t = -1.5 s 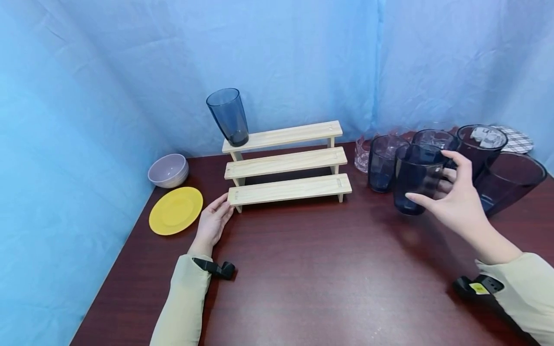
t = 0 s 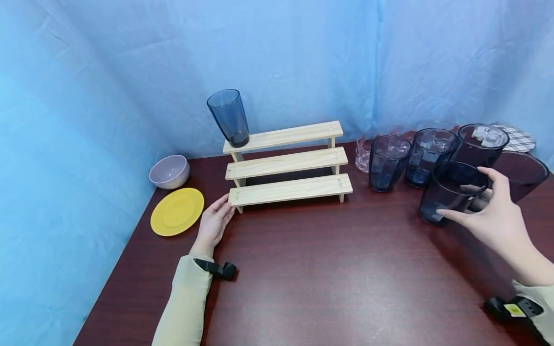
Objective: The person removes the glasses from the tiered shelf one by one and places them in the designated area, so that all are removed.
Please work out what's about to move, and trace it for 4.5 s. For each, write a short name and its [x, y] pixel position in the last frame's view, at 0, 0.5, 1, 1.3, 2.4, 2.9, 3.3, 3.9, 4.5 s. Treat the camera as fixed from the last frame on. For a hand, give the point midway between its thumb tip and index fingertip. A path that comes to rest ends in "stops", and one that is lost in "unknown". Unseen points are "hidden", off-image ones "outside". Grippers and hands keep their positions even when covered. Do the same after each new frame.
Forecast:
right hand: [462, 188] [466, 185] [470, 185] [472, 186] [420, 182] [361, 174] [325, 166] [277, 131] unknown

